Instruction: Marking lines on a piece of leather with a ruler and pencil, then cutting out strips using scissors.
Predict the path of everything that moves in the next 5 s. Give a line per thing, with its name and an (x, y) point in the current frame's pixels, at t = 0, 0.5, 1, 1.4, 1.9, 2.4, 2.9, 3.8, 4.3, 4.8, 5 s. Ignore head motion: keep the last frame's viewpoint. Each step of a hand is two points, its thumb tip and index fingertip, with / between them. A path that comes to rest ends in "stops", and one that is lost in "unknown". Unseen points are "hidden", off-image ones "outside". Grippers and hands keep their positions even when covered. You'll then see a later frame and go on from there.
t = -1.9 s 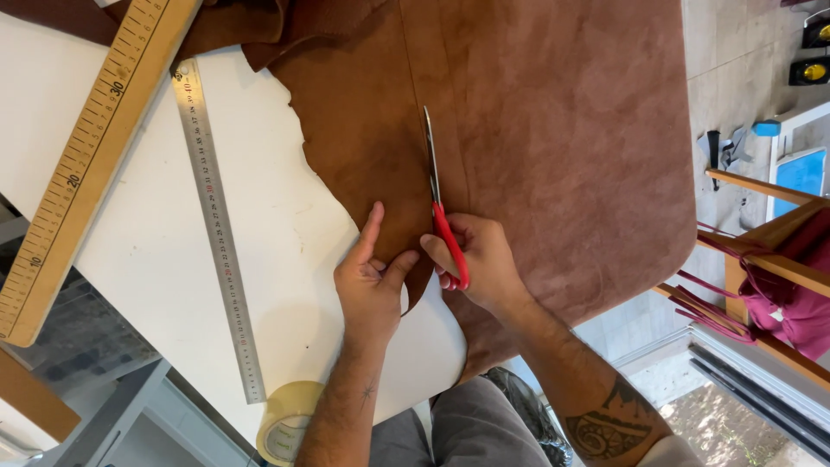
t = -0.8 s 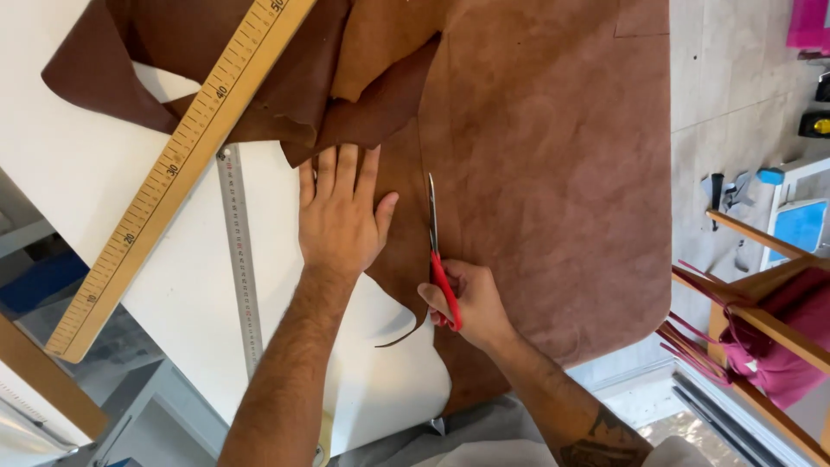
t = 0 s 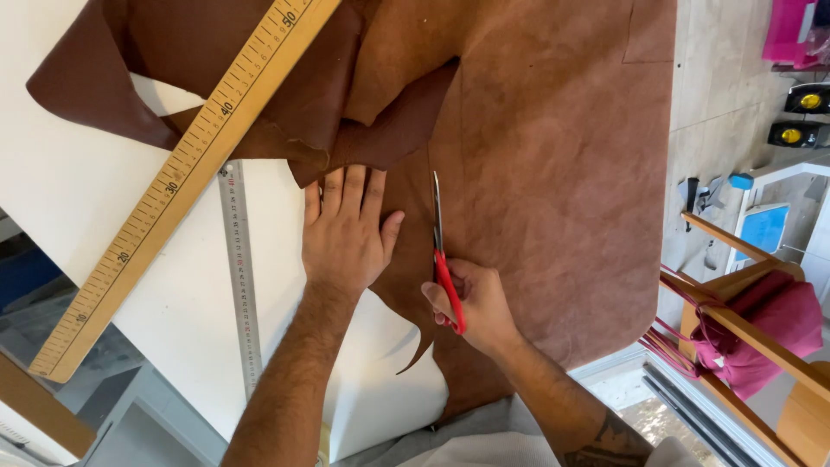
red-handled scissors: (440, 253) (438, 235) (438, 223) (436, 214) (434, 209) (434, 196) (432, 203) (432, 166) (430, 144) (431, 122) (430, 119)
large brown leather hide: (532, 175) (532, 175) (532, 175) (532, 175) (520, 162) (514, 155) stops
left hand: (400, 208)/(380, 163) (399, 209)/(378, 163) (401, 207)/(378, 164) (402, 208)/(378, 163) (397, 116)/(395, 52) (391, 117)/(381, 56) stops
right hand: (424, 290)/(431, 294) (421, 277)/(426, 278) (421, 262)/(429, 267) (423, 248)/(428, 255) (423, 246)/(445, 261) (421, 236)/(443, 249) (418, 241)/(425, 246) (417, 205)/(423, 217) (413, 184)/(419, 199) (415, 166)/(421, 181) (411, 164)/(418, 175)

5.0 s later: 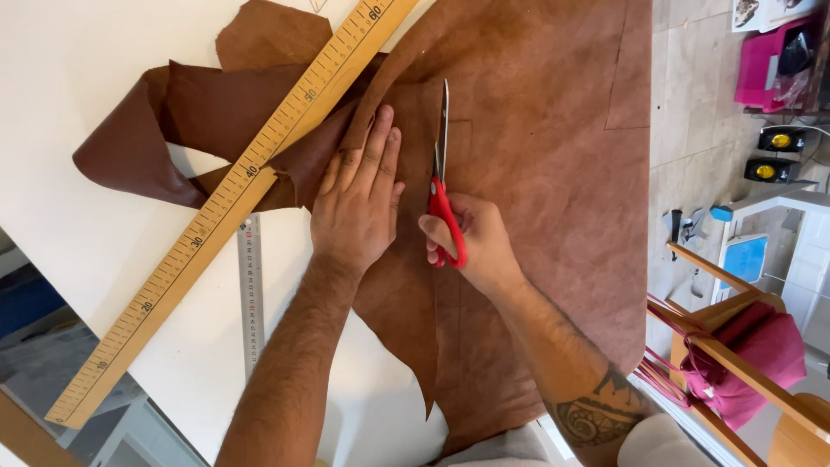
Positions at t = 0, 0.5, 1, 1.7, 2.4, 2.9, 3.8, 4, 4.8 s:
red-handled scissors: (438, 182) (442, 191) (512, 390) (542, 414) (575, 417) (389, 464) (435, 420) stops
large brown leather hide: (511, 214) (513, 215) (506, 218) (542, 265) (524, 302) (513, 316) (510, 325) stops
left hand: (401, 181)/(394, 130) (401, 180)/(395, 131) (431, 205)/(392, 134) (438, 320)/(453, 293) (457, 370)/(475, 359) (454, 393)/(474, 360) (453, 400)/(477, 360) stops
right hand: (420, 221)/(426, 231) (428, 234)/(430, 233) (520, 394)/(534, 357) (520, 400)/(570, 383) (543, 414)/(580, 390) outside/(363, 465) (417, 428)/(406, 431) stops

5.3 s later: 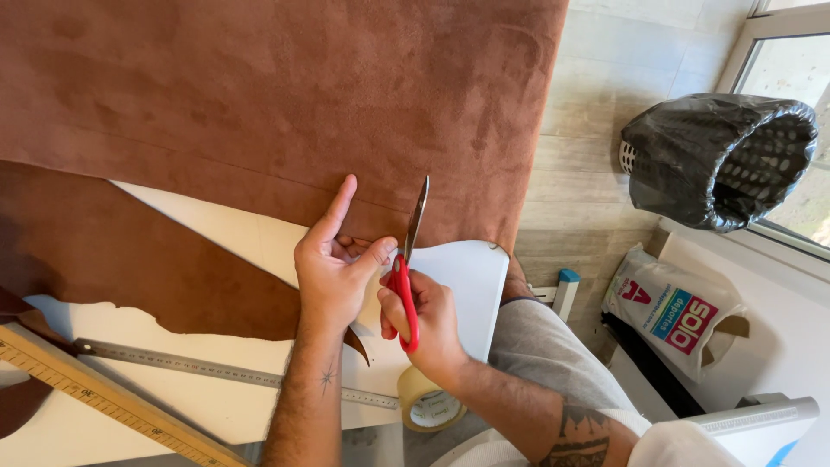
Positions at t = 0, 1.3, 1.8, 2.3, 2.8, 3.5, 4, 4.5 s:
red-handled scissors: (401, 261) (496, 264) (450, 235) (440, 238) (408, 251) (444, 235) stops
large brown leather hide: (301, 117) (305, 104) (310, 84) (303, 94) (300, 108) (307, 112) (301, 108) (299, 106)
left hand: (394, 242)/(353, 178) (384, 238)/(346, 185) (385, 250)/(285, 212) (387, 246)/(282, 216) (379, 247)/(268, 211) (385, 249)/(274, 217) stops
right hand: (385, 291)/(384, 304) (518, 300)/(519, 295) (473, 272)/(479, 266) (456, 282)/(466, 274) (400, 289)/(401, 310) (459, 273)/(463, 263) (458, 268)/(456, 250) (453, 265)/(455, 250)

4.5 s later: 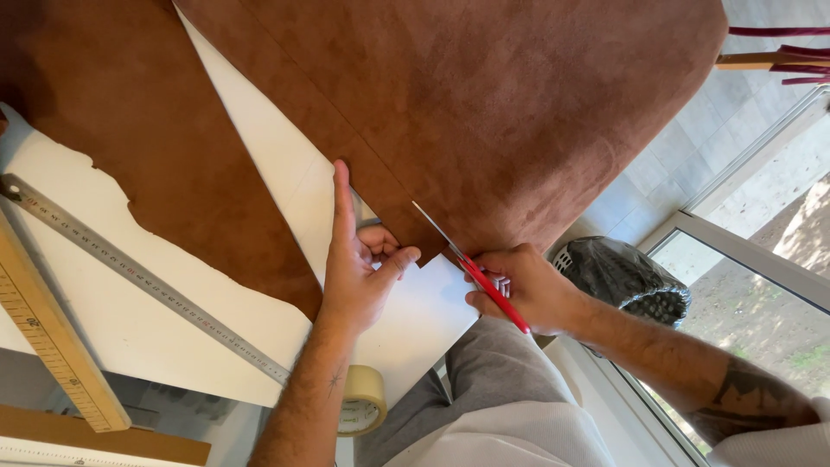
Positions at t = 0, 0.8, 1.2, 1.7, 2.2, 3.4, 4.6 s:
red-handled scissors: (467, 263) (457, 253) (459, 253) (450, 241) (445, 230) (434, 207) (405, 168)
large brown leather hide: (421, 91) (415, 91) (418, 89) (413, 91) (415, 87) (407, 81) (401, 72)
narrow brown leather strip: hidden hidden hidden hidden hidden (321, 116) (338, 122)
left hand: (415, 251)/(334, 170) (414, 252)/(338, 168) (414, 254)/(338, 169) (416, 253)/(334, 171) (417, 253)/(328, 171) (419, 251)/(335, 170) (423, 254)/(357, 176)
right hand: (469, 297)/(472, 285) (457, 292)/(461, 274) (463, 284)/(475, 285) (449, 274)/(453, 266) (447, 271)/(452, 258) (442, 242)/(443, 238) (416, 216)/(415, 209)

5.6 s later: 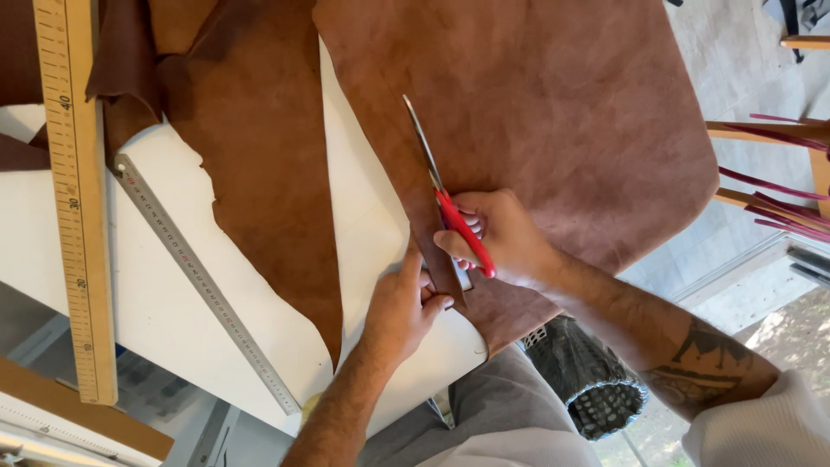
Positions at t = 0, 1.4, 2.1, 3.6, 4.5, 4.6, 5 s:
red-handled scissors: (442, 196) (432, 178) (428, 167) (422, 161) (416, 144) (416, 145) (405, 118)
large brown leather hide: (467, 130) (445, 90) (441, 86) (442, 50) (437, 33) stops
narrow brown leather strip: (401, 162) (387, 138) (385, 134) (371, 115) stops
left hand: (450, 300)/(424, 232) (378, 121)/(373, 166) (376, 125)/(368, 172) (362, 65)/(348, 106) (348, 59)/(348, 106) stops
right hand: (442, 243)/(448, 242) (434, 222)/(441, 222) (426, 210)/(431, 208) (415, 212)/(424, 215) (405, 187)/(416, 191) (406, 188)/(416, 193) (398, 169)/(408, 173)

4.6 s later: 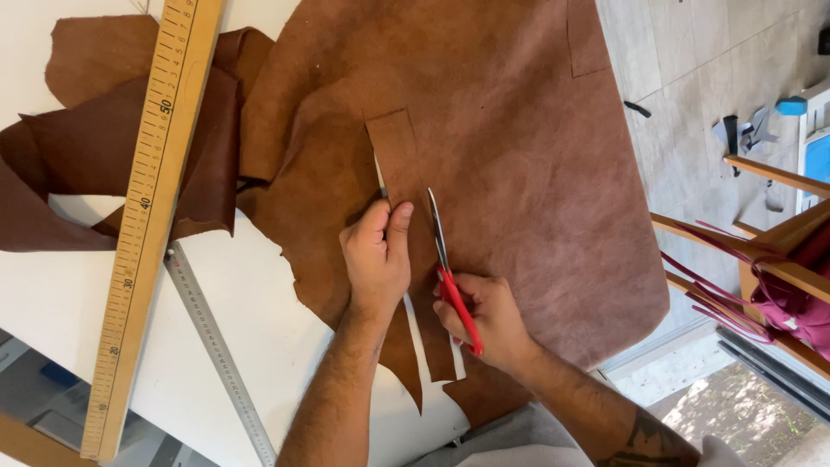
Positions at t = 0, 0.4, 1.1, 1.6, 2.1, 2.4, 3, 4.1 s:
red-handled scissors: (446, 272) (442, 254) (442, 242) (438, 226) (436, 210) (438, 193) (435, 173) (477, 123)
narrow brown leather strip: (418, 246) (417, 244) (421, 243) (419, 249) (418, 257) (420, 257) (424, 257) (430, 265)
left hand: (404, 202)/(396, 237) (403, 203)/(396, 237) (403, 205)/(397, 238) (405, 208)/(399, 241) (408, 211)/(399, 244) (410, 210)/(400, 246) (411, 211)/(401, 249) (425, 224)/(411, 255)
right hand: (434, 309)/(441, 313) (431, 296)/(438, 299) (428, 280)/(435, 285) (430, 269)/(434, 271) (428, 249)/(436, 257) (425, 238)/(435, 243) (424, 219)/(434, 227) (518, 143)/(510, 136)

